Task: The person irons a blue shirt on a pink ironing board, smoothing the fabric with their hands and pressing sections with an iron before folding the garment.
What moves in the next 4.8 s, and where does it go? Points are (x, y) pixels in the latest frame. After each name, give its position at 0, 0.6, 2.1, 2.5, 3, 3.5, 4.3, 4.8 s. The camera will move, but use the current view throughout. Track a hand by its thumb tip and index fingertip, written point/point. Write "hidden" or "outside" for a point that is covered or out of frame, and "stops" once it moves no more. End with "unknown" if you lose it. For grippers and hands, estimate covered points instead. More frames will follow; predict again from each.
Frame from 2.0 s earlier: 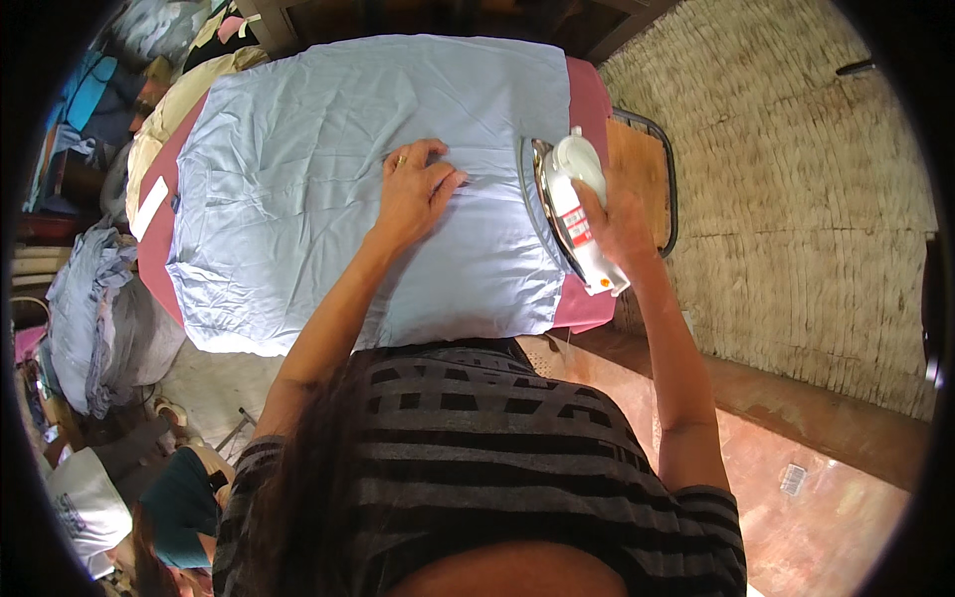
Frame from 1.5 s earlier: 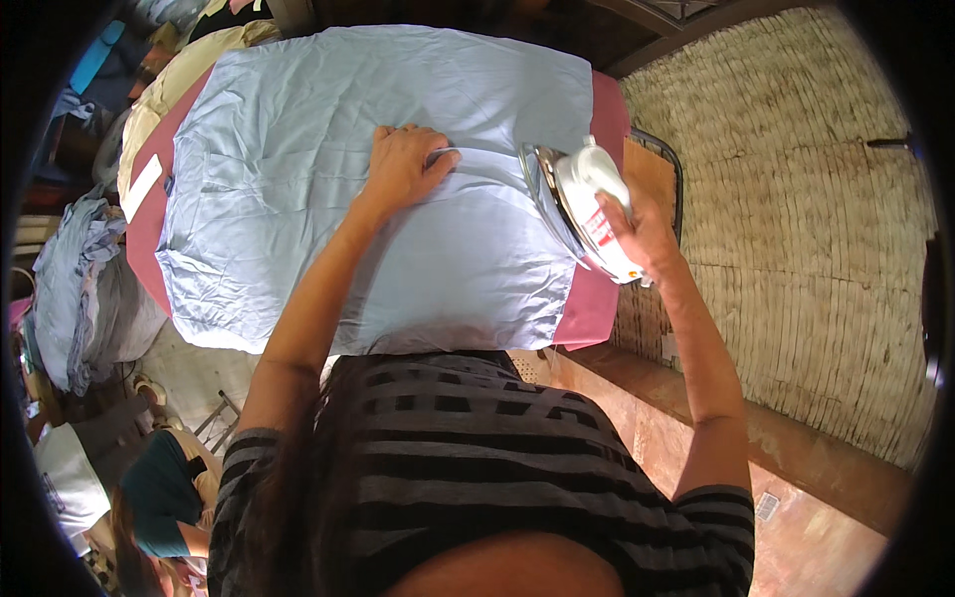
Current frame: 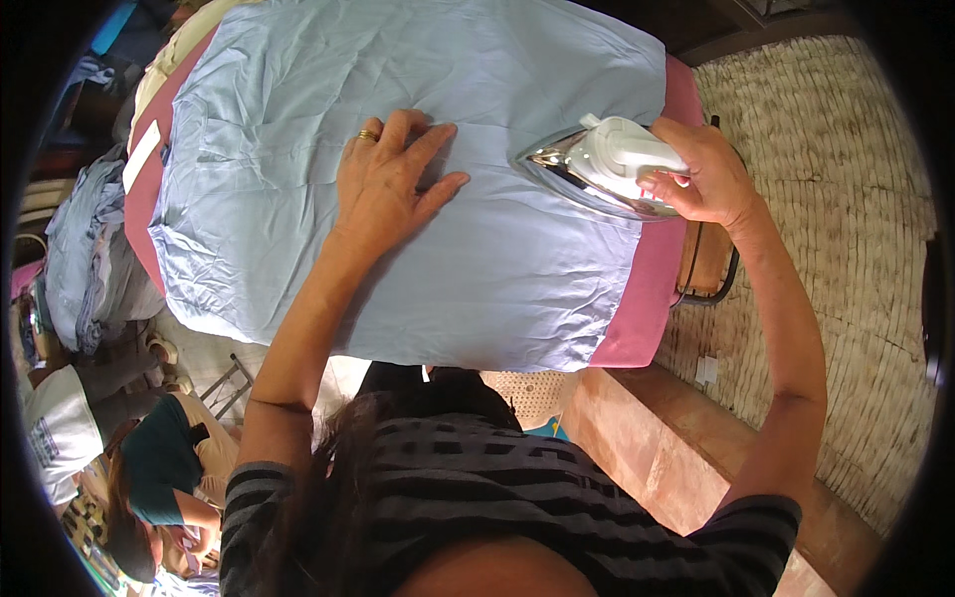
white clothes iron: (615, 170) (584, 161) (465, 107) (425, 106) (366, 97) (548, 109) (509, 108) (617, 157)
light blue shirt: (418, 187) (418, 187) (358, 188) (329, 196) (343, 183) (379, 169) (395, 169) (353, 186)
left hand: (456, 176)/(448, 130) (319, 137)/(308, 106) (191, 131)/(189, 141) (198, 131)/(192, 141) (194, 133)/(190, 143) (191, 134)/(187, 144) (191, 128)/(186, 140) (476, 207)/(484, 185)
right hand: (638, 183)/(654, 156) (606, 164)/(632, 142) (470, 107)/(490, 76) (434, 105)/(460, 72) (364, 92)/(385, 63) (570, 108)/(584, 74) (506, 103)/(533, 83) (621, 144)/(635, 124)

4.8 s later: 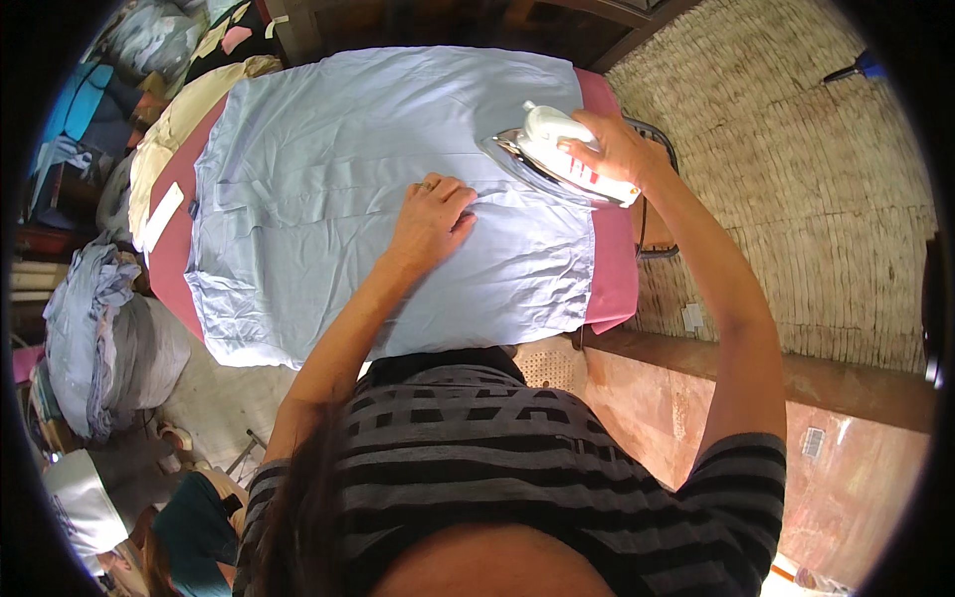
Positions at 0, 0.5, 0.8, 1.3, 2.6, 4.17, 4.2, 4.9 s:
white clothes iron: (563, 157) (577, 171) (572, 208) (577, 213) (496, 179) (582, 216) (578, 219) (606, 188)
left hand: (470, 217)/(473, 198) (469, 210)/(468, 206) (455, 198)/(451, 188) (441, 192)/(438, 173) (400, 199)/(397, 192) (479, 205)/(482, 168) (476, 209)/(479, 169) unknown
right hand: (562, 146)/(569, 130) (572, 129)/(591, 137) (571, 176)/(588, 174) (583, 197)/(585, 186) (503, 179)/(528, 163) (596, 185)/(604, 184) (590, 189)/(597, 188) (616, 156)/(625, 164)

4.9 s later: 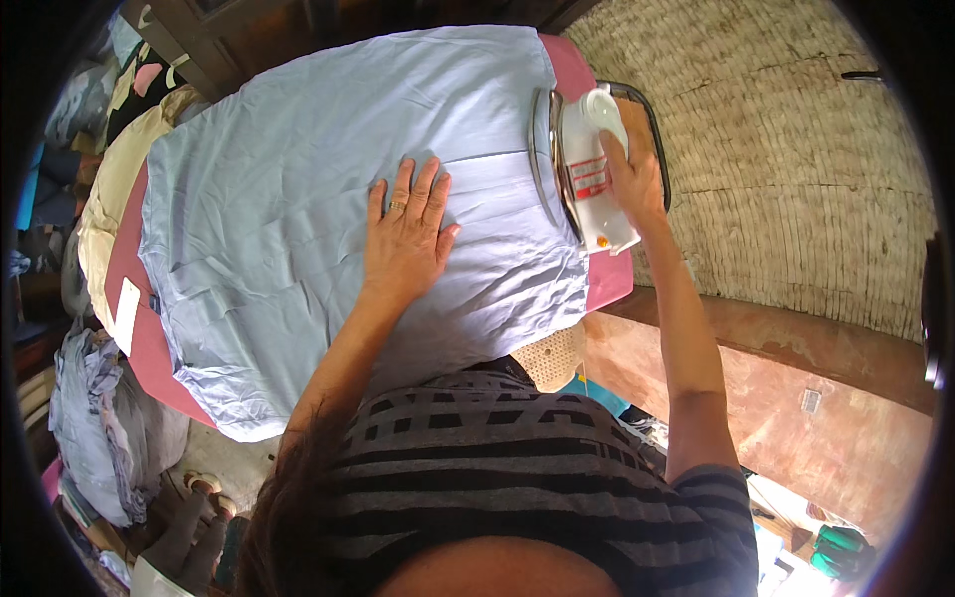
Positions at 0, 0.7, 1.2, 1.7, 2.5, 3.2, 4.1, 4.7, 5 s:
white clothes iron: (589, 169) (625, 140) (602, 181) (669, 174) (661, 165) stops
right hand: (599, 136)/(607, 139) (629, 100)/(629, 102) (614, 150)/(609, 148) (676, 141)/(675, 150) (560, 215)/(573, 210) (560, 176)/(557, 161) (564, 163)/(560, 147) (571, 167)/(568, 150) (564, 169)/(558, 154)

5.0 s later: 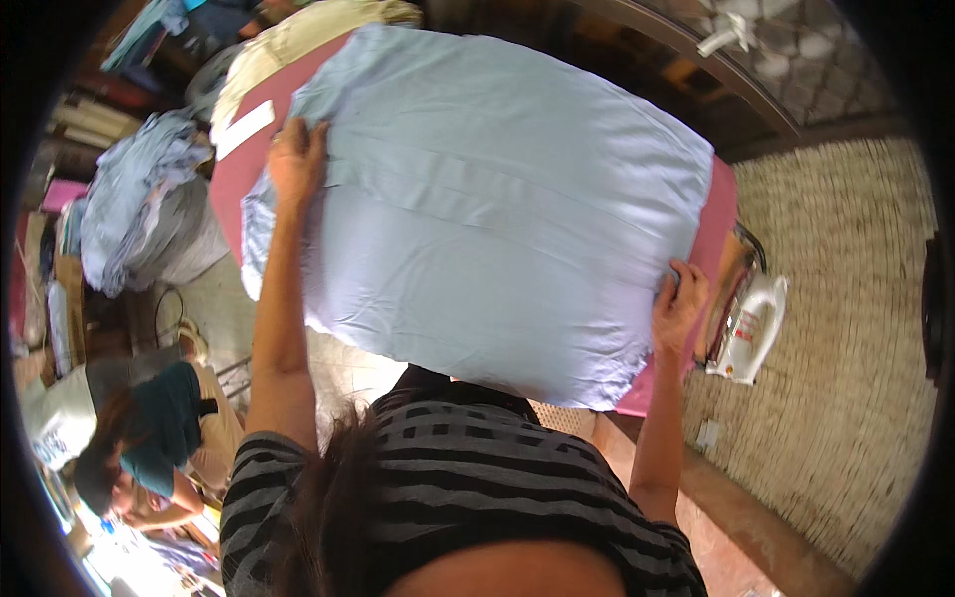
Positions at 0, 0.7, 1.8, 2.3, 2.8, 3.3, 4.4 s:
white clothes iron: (746, 325) (748, 322) (659, 263) (595, 233) (598, 264) (591, 256) (580, 244)
left hand: (329, 126)/(311, 135) (609, 287)/(633, 253) (473, 219)/(462, 174) (473, 212)/(464, 168) (474, 211)/(466, 170) (339, 147)/(317, 124) (330, 119)/(316, 123)
right hand: (672, 278)/(676, 263) (755, 328)/(775, 321) (668, 261)/(691, 259) (598, 232)/(626, 227) (598, 263)/(629, 260) (589, 253)/(618, 252) (579, 248)/(608, 235)

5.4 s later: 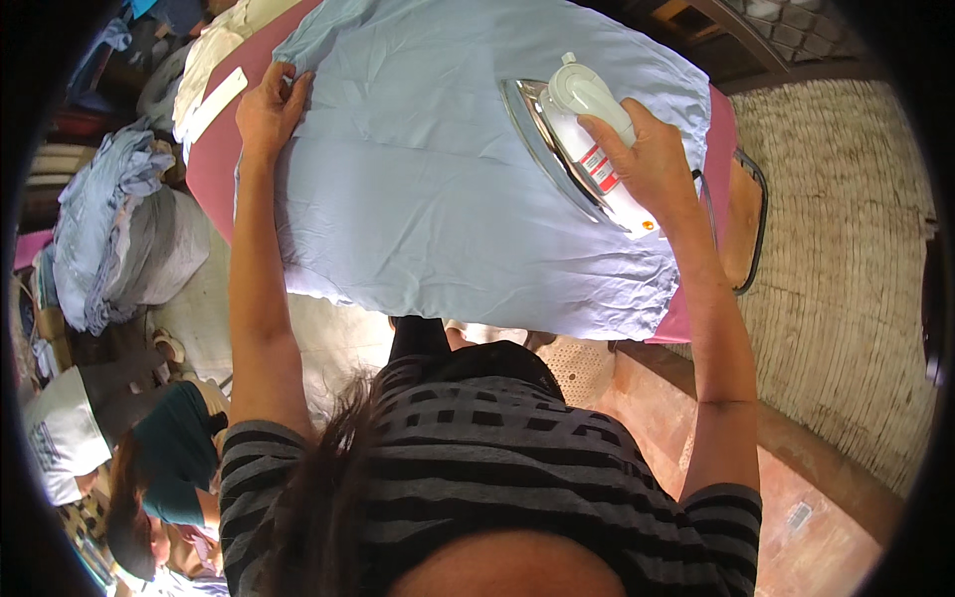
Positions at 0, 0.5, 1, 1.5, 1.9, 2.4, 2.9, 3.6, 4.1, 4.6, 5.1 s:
white clothes iron: (582, 146) (607, 162) (652, 239) (683, 189) (720, 232) (727, 217) (765, 253) (750, 239) (754, 247) stops
light blue shirt: (477, 164) (479, 141) stops
left hand: (310, 77)/(293, 77) (364, 57)/(337, 35) (545, 189)/(557, 142) (543, 187)/(555, 139) (583, 195)/(595, 148) (576, 192)/(591, 144) (568, 184)/(578, 134) (588, 208)/(605, 161) (380, 218)/(380, 183) (336, 207)/(326, 175) (328, 204)/(317, 171)
right hand: (584, 124)/(615, 135) (603, 140)/(625, 157) (668, 223)/(672, 240) (687, 179)/(696, 185) (730, 223)/(736, 218) (723, 201)/(733, 205) (779, 227)/(768, 222) (767, 211)/(772, 215) (682, 170)/(718, 167) (464, 156)/(488, 117) (448, 166)/(469, 126)

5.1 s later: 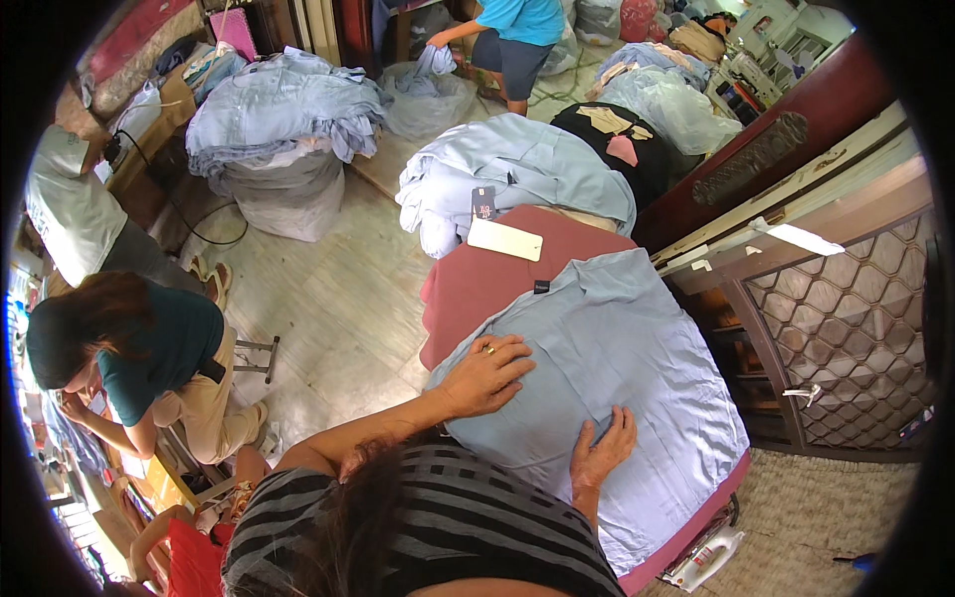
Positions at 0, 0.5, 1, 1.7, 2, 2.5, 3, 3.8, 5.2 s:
left hand: (516, 387)/(532, 366) (516, 387)/(535, 367) (350, 387)/(384, 387) (363, 401)/(380, 397) (382, 384)/(385, 378) (409, 275)/(415, 269) (177, 2)/outside (163, 15)/outside (522, 207)/(516, 199)

